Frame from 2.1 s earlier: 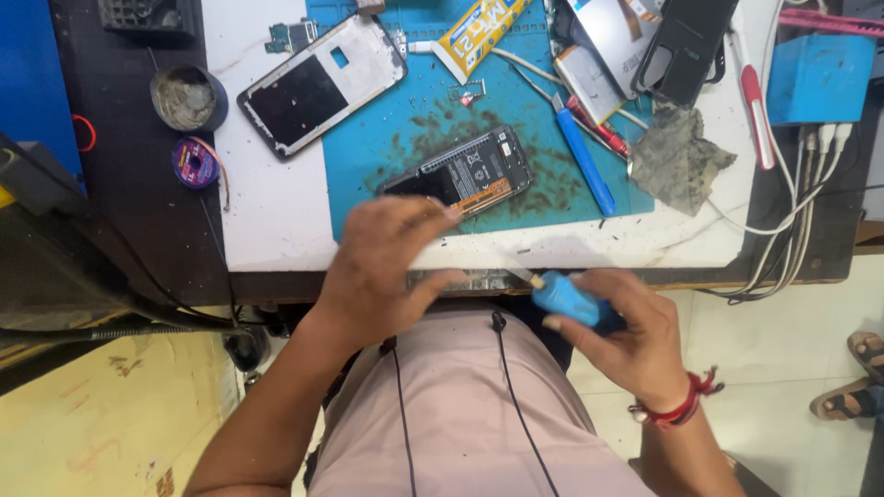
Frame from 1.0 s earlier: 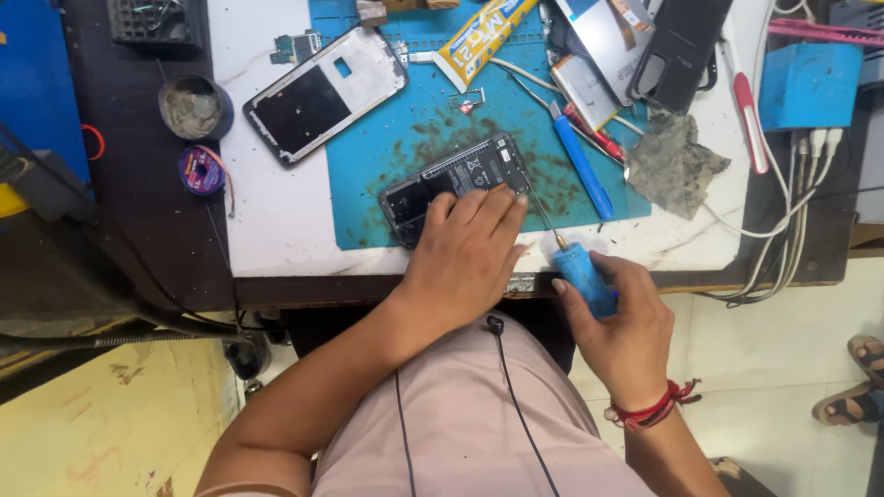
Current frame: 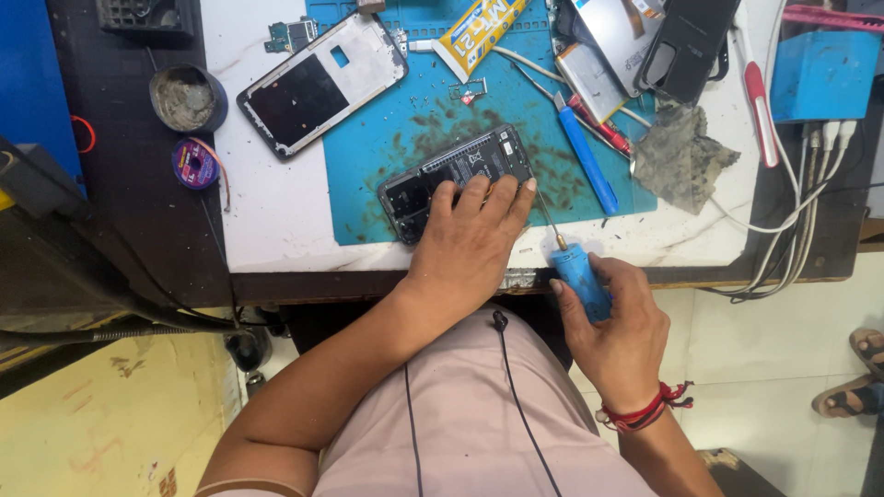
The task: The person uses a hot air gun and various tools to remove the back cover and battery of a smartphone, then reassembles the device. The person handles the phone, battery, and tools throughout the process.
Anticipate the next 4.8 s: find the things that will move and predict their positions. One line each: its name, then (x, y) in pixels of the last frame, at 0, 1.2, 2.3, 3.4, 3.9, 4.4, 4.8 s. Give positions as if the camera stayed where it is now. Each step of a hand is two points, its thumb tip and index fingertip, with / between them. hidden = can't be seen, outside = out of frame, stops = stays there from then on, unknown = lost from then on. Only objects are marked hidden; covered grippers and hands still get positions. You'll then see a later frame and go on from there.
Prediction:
blue electric glue remover tool: (579, 276) (574, 265) (574, 257) (576, 257) (585, 330) (605, 274) (588, 277)
left hand: (501, 231)/(528, 178) (502, 231)/(528, 178) (504, 233)/(529, 179) (513, 239)/(528, 184) (465, 304)/(470, 295) (476, 285)/(447, 298) (520, 247)/(515, 182)
right hand: (558, 283)/(594, 260) (554, 271)/(588, 248) (555, 262)/(587, 239) (560, 265)/(588, 237) (589, 363)/(585, 308) (592, 294)/(622, 258) (570, 287)/(605, 260)

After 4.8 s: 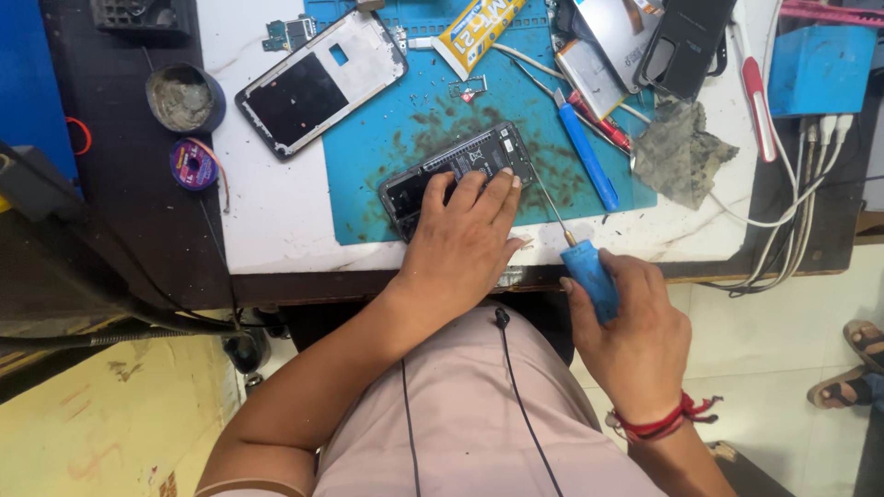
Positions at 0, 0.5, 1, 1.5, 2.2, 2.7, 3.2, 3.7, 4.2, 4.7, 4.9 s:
blue electric glue remover tool: (588, 273) (570, 245) (569, 243) (565, 242) (562, 231) (554, 228) (608, 228) (731, 149) stops
opened smartphone with exposed battery: (454, 177) (455, 175) (454, 175) (454, 175) (453, 176) (454, 174) (460, 188) (453, 199) stops
metal tweezers: hidden hidden hidden hidden hidden hidden hidden hidden hidden (688, 72) (759, 89)
left hand: (520, 245)/(514, 180) (529, 250)/(524, 170) (530, 248)/(525, 167) (529, 248)/(525, 168) (524, 248)/(523, 167) (522, 256)/(522, 172) (467, 235)/(468, 158) (450, 241)/(428, 154) (456, 237)/(422, 155) (450, 236)/(402, 169) (444, 248)/(436, 229)
right hand: (570, 284)/(605, 256) (556, 254)/(588, 226) (553, 252)/(586, 224) (552, 253)/(582, 223) (547, 244)/(578, 214) (538, 238)/(569, 208) (589, 238)/(626, 210) (650, 156)/(664, 139) (654, 113)/(653, 109) (714, 108)/(720, 82) (790, 163)/(802, 151)

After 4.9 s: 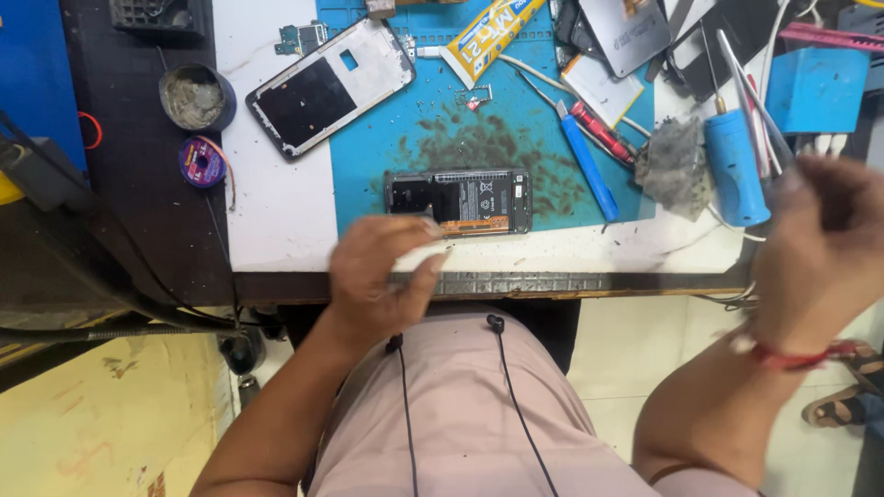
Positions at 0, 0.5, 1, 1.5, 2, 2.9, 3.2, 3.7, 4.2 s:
metal tweezers: (757, 108) (508, 289) (586, 195) (586, 187) (541, 181) (508, 174) (494, 177) (511, 173) (500, 175)
left hand: (446, 252)/(438, 234) (503, 283)/(507, 256) (503, 243)/(502, 211) (497, 245)/(499, 217) (488, 245)/(498, 219) stops
right hand: (786, 180)/(798, 168) (500, 293)/(495, 268) (542, 182)/(543, 166) (536, 179)/(535, 170) (502, 177)/(499, 169) (468, 175)/(466, 166) (457, 176)/(457, 165) stops

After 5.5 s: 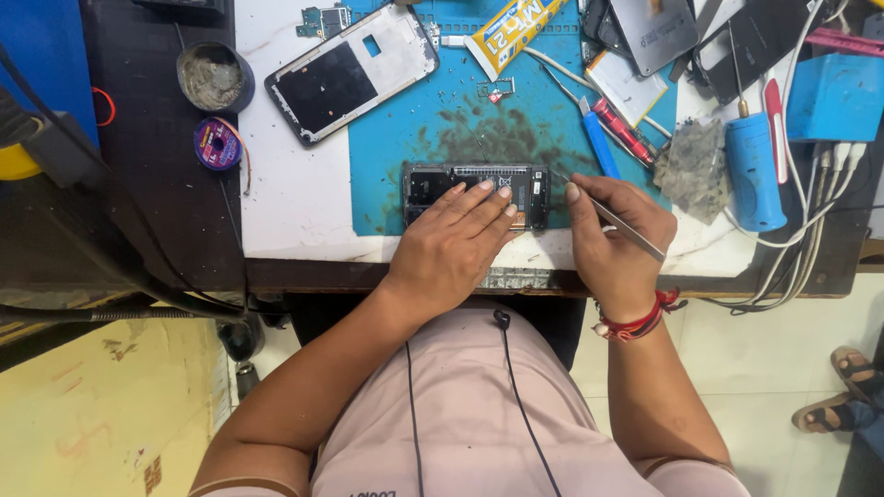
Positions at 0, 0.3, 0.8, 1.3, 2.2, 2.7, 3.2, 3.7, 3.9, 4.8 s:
opened smartphone with exposed battery: (475, 195) (476, 195) (475, 195) (472, 195) (477, 190) (465, 144) (478, 179) (482, 168) (482, 169) (484, 182)
metal tweezers: (610, 217) (608, 226) (596, 250) (570, 269) (635, 281) (637, 280) (584, 244) (485, 204) (484, 206) (577, 177)
left hand: (506, 238)/(511, 211) (507, 237)/(510, 209) (508, 238)/(511, 209) (510, 237)/(508, 210) (505, 230)/(506, 154) (441, 143)/(442, 118) (412, 223)/(380, 182) (463, 237)/(451, 215) (462, 238)/(452, 216) (470, 238)/(456, 207)
right hand: (573, 189)/(578, 181) (572, 193)/(579, 183) (568, 222)/(576, 209) (553, 237)/(558, 223) (604, 251)/(617, 236) (615, 254)/(627, 237) (552, 227)/(558, 211) (442, 193)/(448, 180) (445, 193)/(449, 180) (531, 153)/(534, 145)

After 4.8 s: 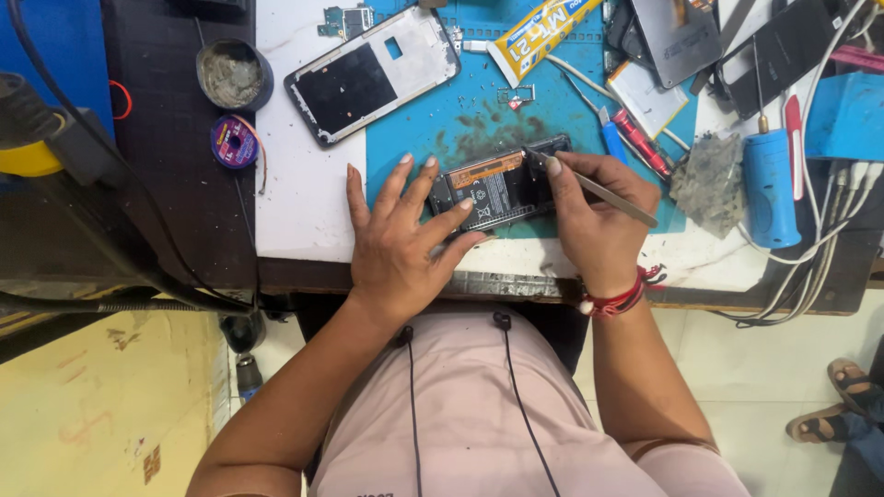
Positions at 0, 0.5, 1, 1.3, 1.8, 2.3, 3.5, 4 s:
metal tweezers: (591, 185) (612, 180) (601, 186) (609, 178) (559, 200) (535, 196) (617, 180) (619, 198)
right hand: (546, 159)/(549, 151) (574, 152)/(580, 146) (559, 154)/(564, 148) (557, 148)/(561, 146) (524, 166)/(528, 161) (511, 170)/(514, 165) (582, 151)/(591, 149) (590, 167)/(595, 164)

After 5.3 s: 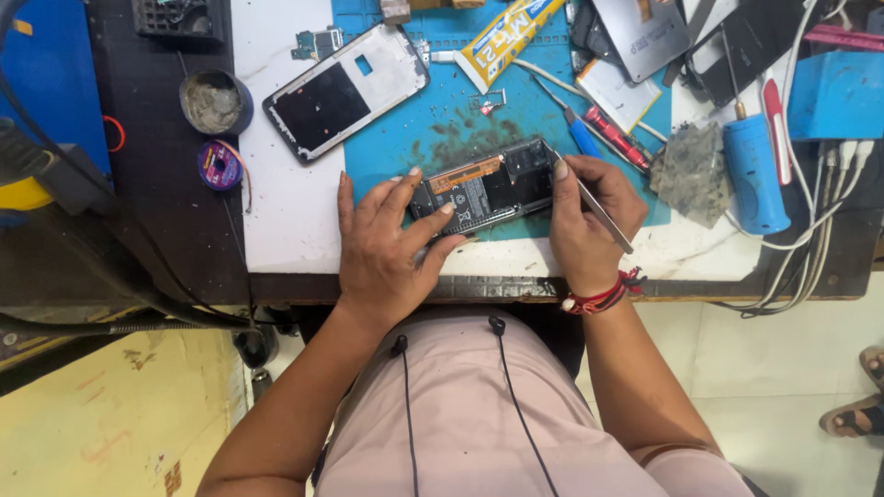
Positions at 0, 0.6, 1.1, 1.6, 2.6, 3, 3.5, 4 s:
blue electric glue remover tool: (753, 168) (753, 168) (753, 168) (753, 168) (715, 221) (652, 241) (625, 258) (594, 254)
opened smartphone with exposed battery: (482, 191) (481, 191) (481, 190) (481, 183) (479, 179) (488, 179) (435, 189) (476, 177)
metal tweezers: (590, 199) (558, 203) (573, 197) (528, 260) (654, 180) stops
black phone back cover: (743, 46) (743, 46) (743, 46) (743, 46) (669, 93) (644, 109) (622, 127) (615, 52)
left hand: (460, 244)/(449, 211) (461, 244)/(448, 213) (462, 242)/(450, 210) (460, 247)/(439, 208) (524, 249)/(515, 218) (516, 218)/(512, 155) (587, 196)/(568, 70) (536, 210)/(530, 164)
right hand: (560, 164)/(567, 163) (529, 174)/(535, 168) (548, 158)/(555, 154) (470, 249)/(475, 230) (691, 226)/(710, 199) (666, 222)/(642, 210) (615, 240)/(611, 215) (564, 261)/(602, 232)

